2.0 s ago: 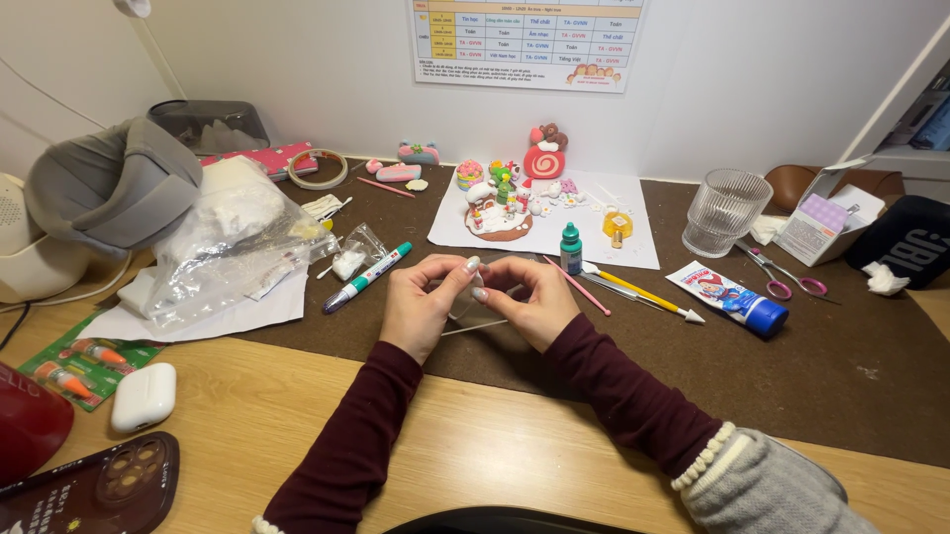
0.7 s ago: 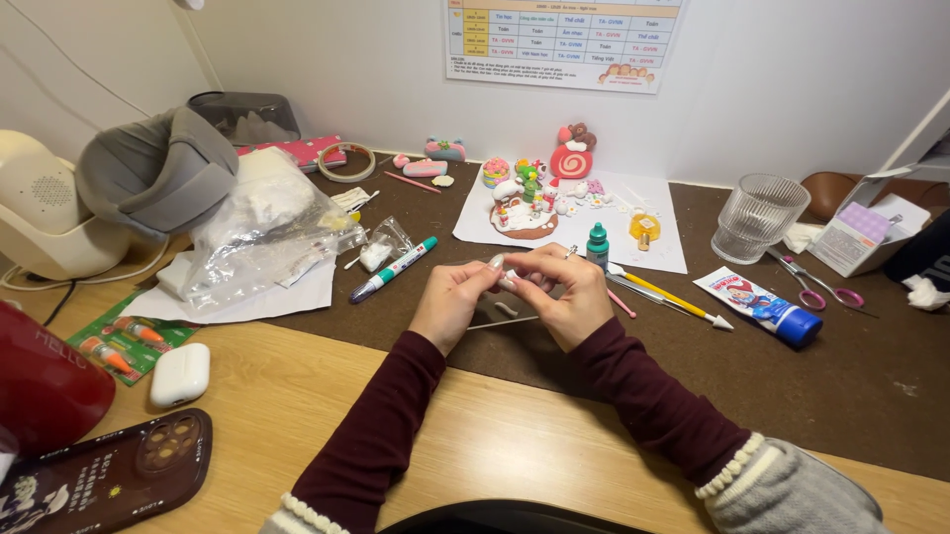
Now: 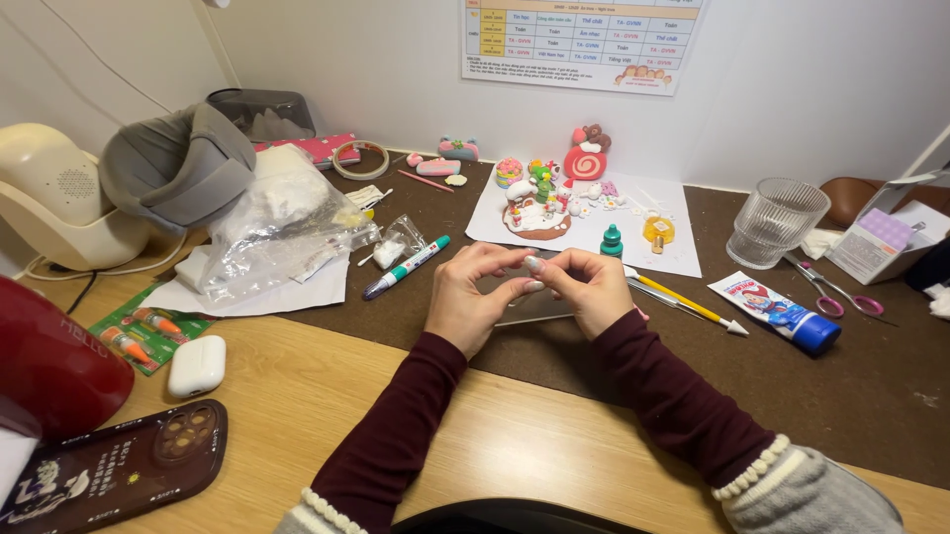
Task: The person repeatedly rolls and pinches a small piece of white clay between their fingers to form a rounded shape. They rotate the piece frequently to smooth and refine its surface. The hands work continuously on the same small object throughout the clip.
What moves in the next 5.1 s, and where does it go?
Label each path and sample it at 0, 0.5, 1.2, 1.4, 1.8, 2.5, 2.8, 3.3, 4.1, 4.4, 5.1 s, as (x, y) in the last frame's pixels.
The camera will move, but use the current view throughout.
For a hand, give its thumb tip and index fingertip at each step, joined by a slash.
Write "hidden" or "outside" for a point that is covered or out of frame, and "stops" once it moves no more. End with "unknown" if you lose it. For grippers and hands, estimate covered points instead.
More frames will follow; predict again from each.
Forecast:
left hand: (537, 283)/(532, 250) (518, 266)/(519, 260) (512, 264)/(521, 284) (523, 271)/(535, 291) (534, 284)/(526, 283) (511, 260)/(525, 284) (521, 254)/(530, 294) (523, 259)/(529, 288) (532, 273)/(529, 243) (537, 276)/(536, 249) (540, 280)/(533, 255)
right hand: (529, 265)/(532, 272) (528, 270)/(523, 275) (518, 294)/(527, 285) (516, 288)/(525, 263) (532, 286)/(535, 274) (524, 277)/(521, 255) (518, 284)/(513, 260) (521, 283)/(524, 264) (540, 260)/(531, 273) (541, 254)/(532, 284) (544, 253)/(538, 282)

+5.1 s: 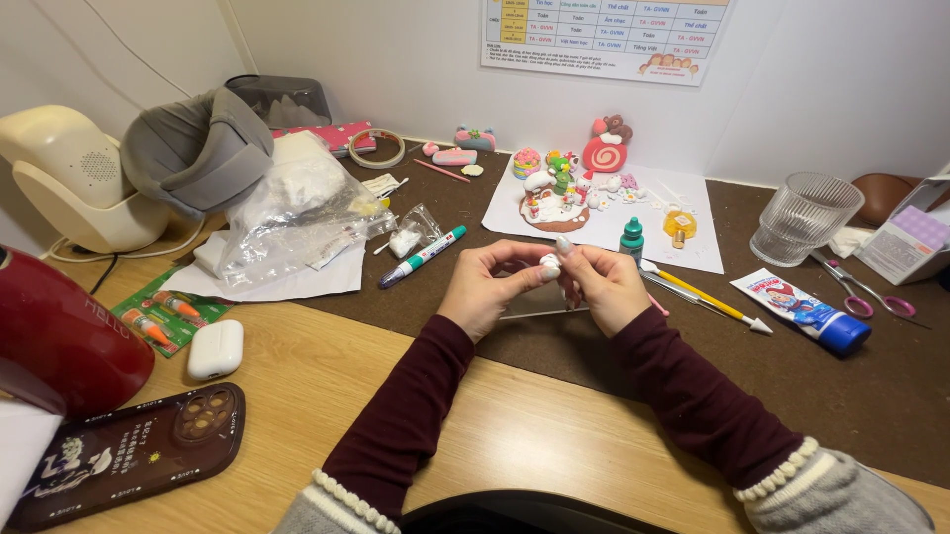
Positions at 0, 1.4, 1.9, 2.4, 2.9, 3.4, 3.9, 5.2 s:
left hand: (557, 272)/(550, 247) (555, 287)/(561, 255) (565, 290)/(560, 264) (558, 284)/(552, 267) (561, 278)/(554, 266) (548, 270)/(550, 262) (551, 273)/(553, 262) (553, 273)/(559, 291)
right hand: (561, 246)/(554, 275) (550, 273)/(556, 284) (548, 262)/(555, 280) (550, 262)/(553, 287) (553, 255)/(551, 289) (553, 255)/(550, 282) (554, 259)/(554, 275) (536, 287)/(527, 261)

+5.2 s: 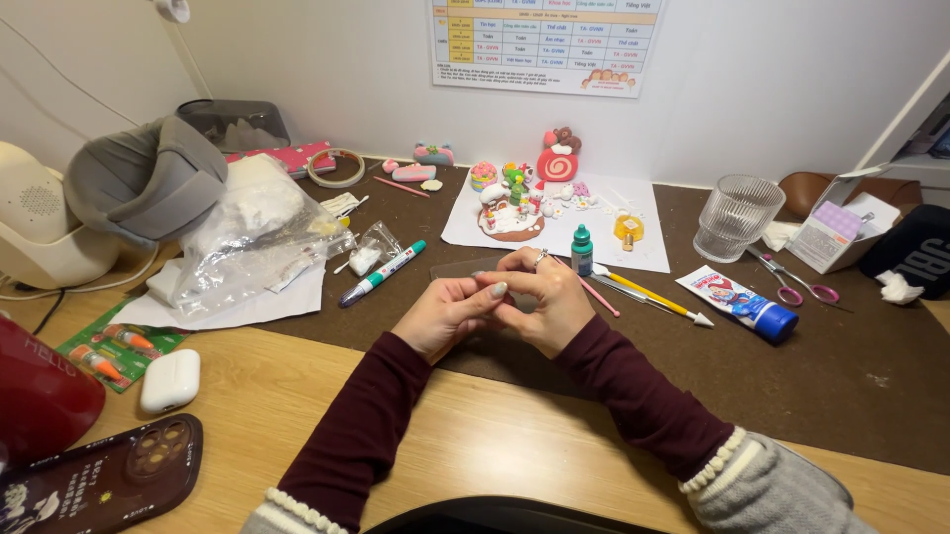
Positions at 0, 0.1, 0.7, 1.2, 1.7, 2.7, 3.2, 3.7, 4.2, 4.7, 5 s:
left hand: (506, 285)/(513, 302) (503, 288)/(506, 304) (498, 266)/(518, 290) (500, 280)/(496, 300) (497, 277)/(496, 300) (495, 272)/(508, 301) (497, 281)/(505, 306) (499, 284)/(510, 305) (504, 283)/(505, 296) (481, 255)/(502, 288) (493, 268)/(507, 293)
right hand: (490, 299)/(479, 275) (487, 302)/(478, 275) (492, 296)/(484, 269) (492, 294)/(482, 275) (482, 304)/(473, 278) (488, 298)/(482, 281) (491, 296)/(488, 291) (500, 293)/(500, 307) (495, 291)/(485, 282) (492, 284)/(486, 266) (489, 289)/(484, 270)

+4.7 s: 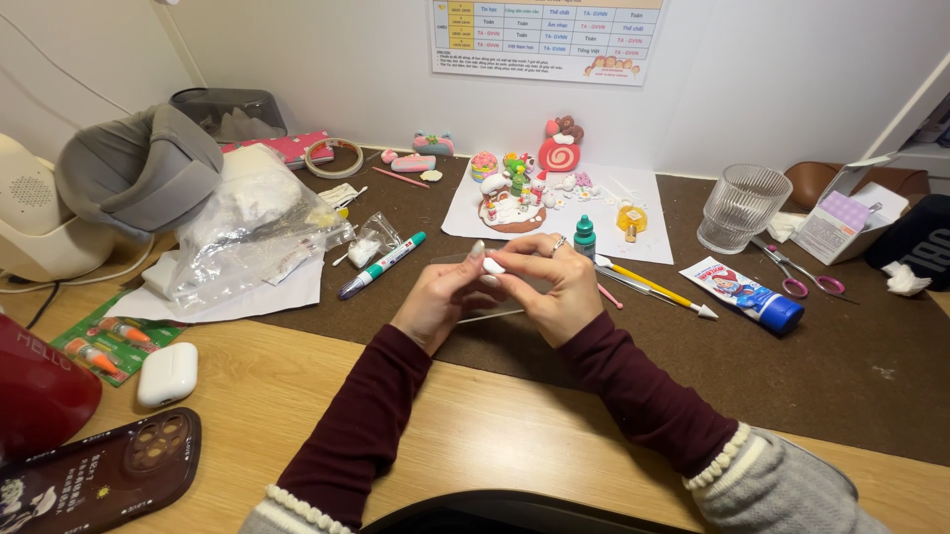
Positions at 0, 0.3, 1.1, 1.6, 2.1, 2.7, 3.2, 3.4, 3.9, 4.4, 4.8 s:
small piece of white clay: (493, 267) (495, 273) hidden hidden (498, 283) hidden hidden hidden hidden (496, 277) (484, 294)
left hand: (484, 246)/(505, 279) (497, 259)/(510, 284) (503, 270)/(504, 291) (505, 274)/(514, 294) (502, 262)/(513, 286) (508, 276)/(516, 281) (507, 279)/(505, 291) (501, 279)/(491, 294) (509, 265)/(516, 293) (493, 254)/(510, 284) (487, 279)/(482, 300)
right hand: (495, 275)/(490, 256) (493, 280)/(487, 261) (496, 287)/(489, 274) (489, 290)/(480, 273) (495, 290)/(485, 266) (495, 284)/(484, 273) (486, 290)/(479, 279) (486, 290)/(479, 277) (493, 291)/(482, 258) (489, 285)/(483, 259) (476, 305)/(473, 269)

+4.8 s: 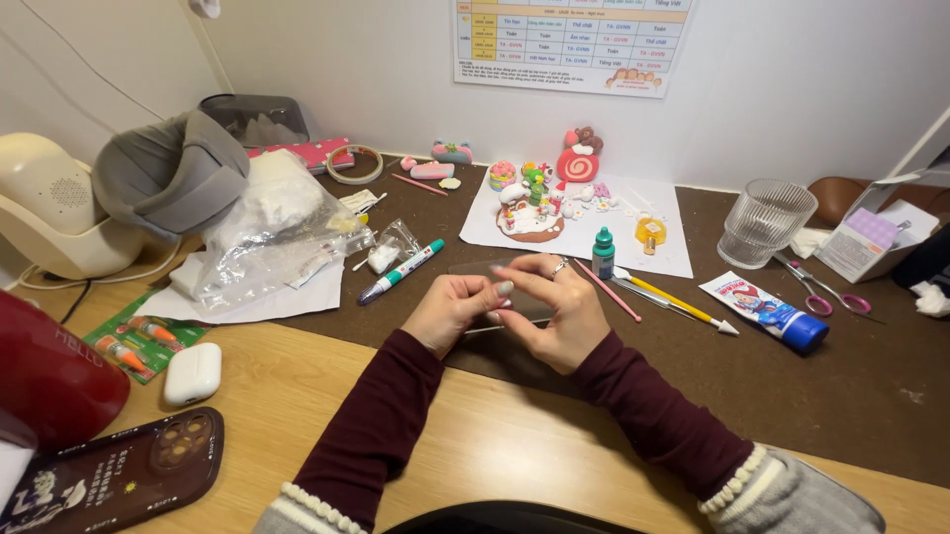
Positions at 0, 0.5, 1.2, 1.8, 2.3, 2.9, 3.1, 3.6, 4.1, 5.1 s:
left hand: (507, 286)/(501, 308) (509, 278)/(527, 296) (512, 285)/(515, 305) (512, 290)/(515, 295) (508, 290)/(507, 307) (509, 287)/(512, 294) (509, 287)/(513, 295) (517, 306)/(518, 315) (516, 293)/(517, 304) (513, 295)/(514, 313)
right hand: (497, 313)/(495, 276) (502, 297)/(505, 275) (500, 308)/(497, 279) (503, 310)/(494, 286) (499, 313)/(496, 285) (500, 307)/(497, 285) (502, 311)/(497, 285) (508, 324)/(503, 296) (508, 316)/(503, 286) (501, 316)/(502, 297)

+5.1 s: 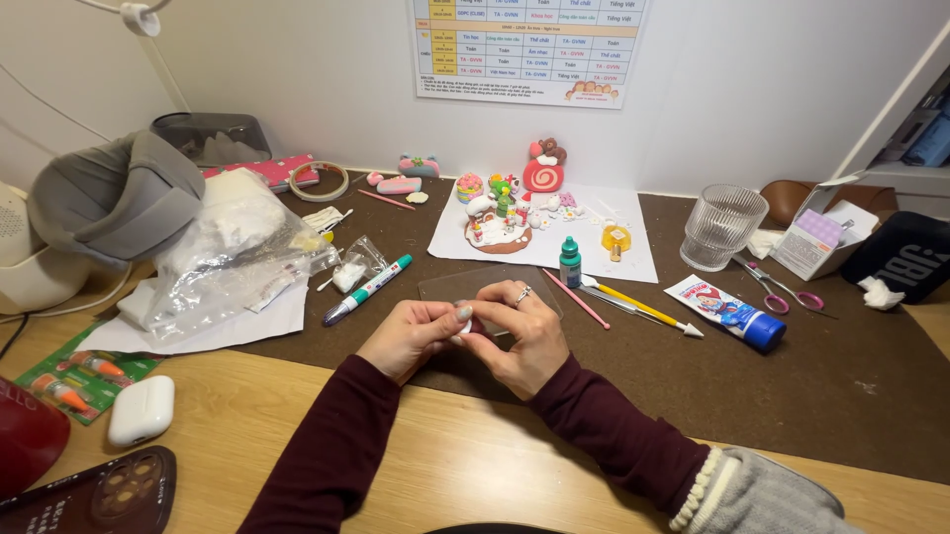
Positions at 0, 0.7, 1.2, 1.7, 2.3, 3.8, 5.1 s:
left hand: (475, 309)/(477, 327) (477, 316)/(484, 327) (469, 319)/(468, 330) (465, 308)/(484, 329) (467, 304)/(484, 323) (470, 298)/(478, 319) (468, 295)/(473, 306)
right hand: (461, 330)/(461, 312) (471, 323)/(479, 333) (469, 329)/(463, 311) (465, 327)/(459, 309) (466, 328)/(461, 307) (466, 324)/(469, 304) (473, 325)/(466, 298)

